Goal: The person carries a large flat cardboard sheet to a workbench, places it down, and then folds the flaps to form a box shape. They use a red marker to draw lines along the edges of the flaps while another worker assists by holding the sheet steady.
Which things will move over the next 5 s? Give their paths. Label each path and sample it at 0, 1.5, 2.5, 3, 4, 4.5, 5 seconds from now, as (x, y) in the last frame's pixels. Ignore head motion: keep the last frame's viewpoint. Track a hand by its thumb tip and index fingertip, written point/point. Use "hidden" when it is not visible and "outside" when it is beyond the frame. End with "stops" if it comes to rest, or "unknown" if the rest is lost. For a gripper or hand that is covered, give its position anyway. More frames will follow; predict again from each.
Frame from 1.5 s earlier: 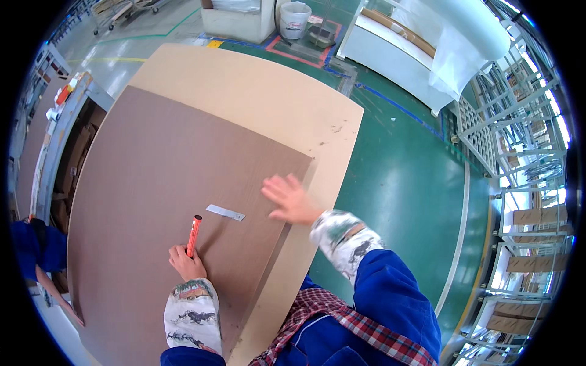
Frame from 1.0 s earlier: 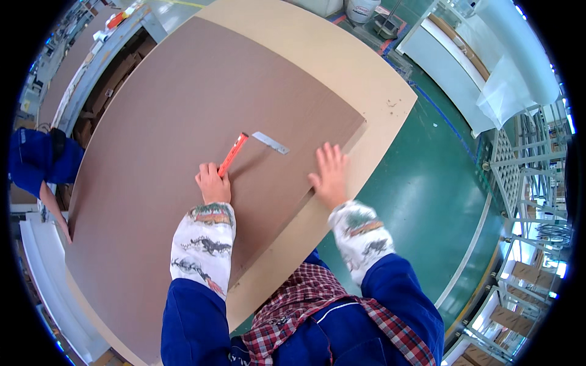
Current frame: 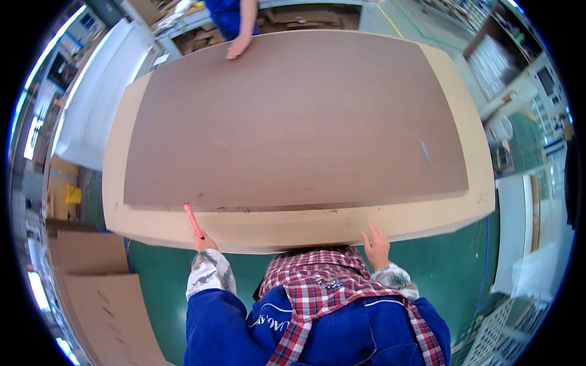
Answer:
red marker: (194, 222) (214, 312) (142, 219) (223, 252) (397, 318) (461, 236) (463, 217)
black marker cap: hidden hidden hidden (207, 249) (319, 258) (360, 149) (354, 151)
left hand: (205, 231)/(196, 225) (224, 319)/(226, 320) (142, 228)/(144, 232) (207, 254)/(210, 250) (325, 253)/(313, 245) (365, 146)/(359, 147) (360, 148)/(353, 150)
right hand: (363, 236)/(369, 223) (172, 206)/(164, 188) (178, 242)/(185, 239) (203, 251)/(205, 248) (397, 301)/(390, 301) (458, 221)/(458, 221) (461, 204)/(460, 205)

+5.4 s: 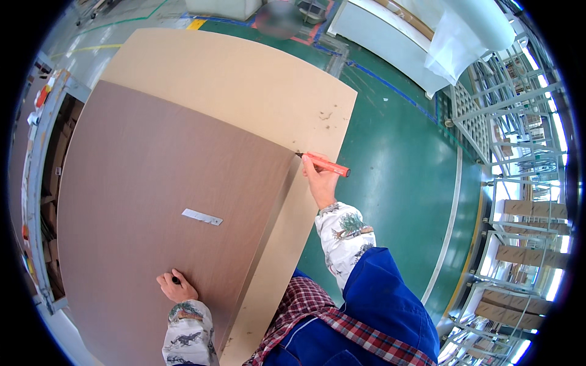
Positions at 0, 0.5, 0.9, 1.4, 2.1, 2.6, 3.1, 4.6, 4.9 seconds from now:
red marker: (325, 165) (320, 172) (305, 208) (279, 258) (250, 316) (235, 346) (226, 365) outside outside
black marker cap: (176, 280) (176, 277) (177, 270) (185, 299) (171, 363) (168, 356) (167, 354) outside outside
left hand: (173, 270)/(174, 277) (174, 267)/(174, 273) (174, 262)/(174, 267) (185, 294)/(184, 297) (167, 360)/(169, 362) (166, 354)/(166, 356) (166, 353)/(166, 354) outside outside
right hand: (304, 158)/(308, 155) (300, 167)/(303, 164) (284, 204)/(287, 201) (259, 257)/(262, 255) (234, 314)/(236, 312) (219, 344)/(222, 342) (212, 364)/(214, 361) outside outside

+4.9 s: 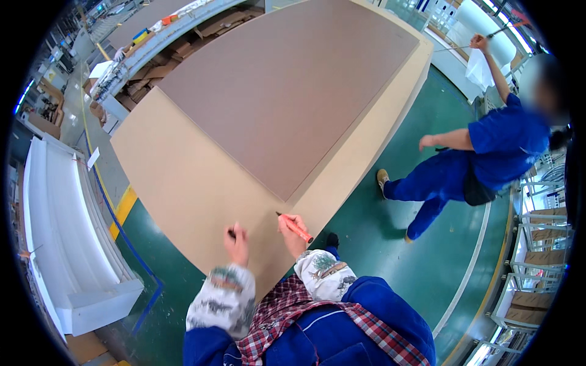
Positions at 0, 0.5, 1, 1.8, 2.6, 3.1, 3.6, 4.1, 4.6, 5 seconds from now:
red marker: (295, 227) (261, 280) (236, 321) (131, 281) (85, 192) (83, 142) (95, 96) (130, 74) (170, 37) (206, 18)
black marker cap: (232, 234) (224, 306) (210, 315) (133, 298) hidden hidden hidden hidden hidden hidden
left hand: (238, 223)/(240, 231) (232, 300)/(232, 310) (216, 316)/(213, 319) (133, 298)/(140, 286) (81, 199)/(84, 200) (80, 144)/(86, 144) (91, 96)/(96, 99) (127, 75)/(132, 76) (167, 38)/(169, 42) (203, 21)/(198, 24)
right hand: (280, 219)/(283, 218) (240, 290)/(241, 288) (213, 328)/(210, 321) (129, 299)/(126, 295) (84, 190)/(90, 190) (78, 142)/(86, 141) (97, 96)/(100, 96) (126, 73)/(131, 72) (169, 35)/(175, 34) (212, 24)/(214, 24)

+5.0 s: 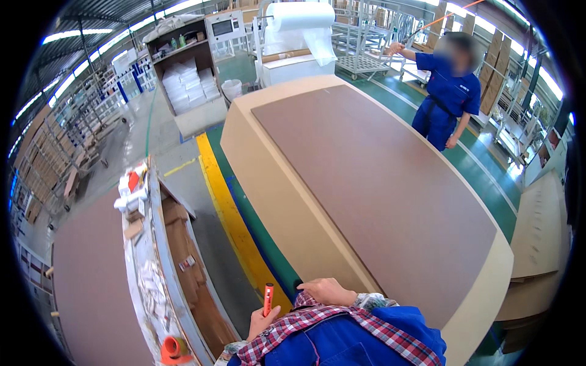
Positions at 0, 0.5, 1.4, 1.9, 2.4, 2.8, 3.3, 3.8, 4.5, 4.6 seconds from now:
red marker: (267, 300) (226, 245) (218, 168) (244, 141) (223, 158) (224, 168) (205, 190) (199, 189) (151, 272) (150, 274)
flat metal blade: (331, 94) (331, 94) (331, 94) (331, 94) (333, 99) (331, 103) (287, 102) (198, 167) (140, 234) (140, 234)
left hand: (278, 308)/(275, 317) (235, 249)/(232, 256) (223, 171)/(219, 176) (244, 143)/(241, 145) (225, 160)/(221, 163) (227, 170)/(223, 175) (211, 193)/(210, 196) (205, 188)/(204, 196) (157, 266)/(159, 267) (157, 269)/(158, 270)
right hand: (308, 292)/(304, 289) (311, 190)/(325, 180) (297, 137)/(313, 132) (323, 107)/(332, 104) (335, 102)/(338, 103) (334, 105)/(338, 104) (287, 104)/(288, 104) (206, 164)/(204, 164) (146, 223)/(146, 227) (147, 225)/(147, 229)

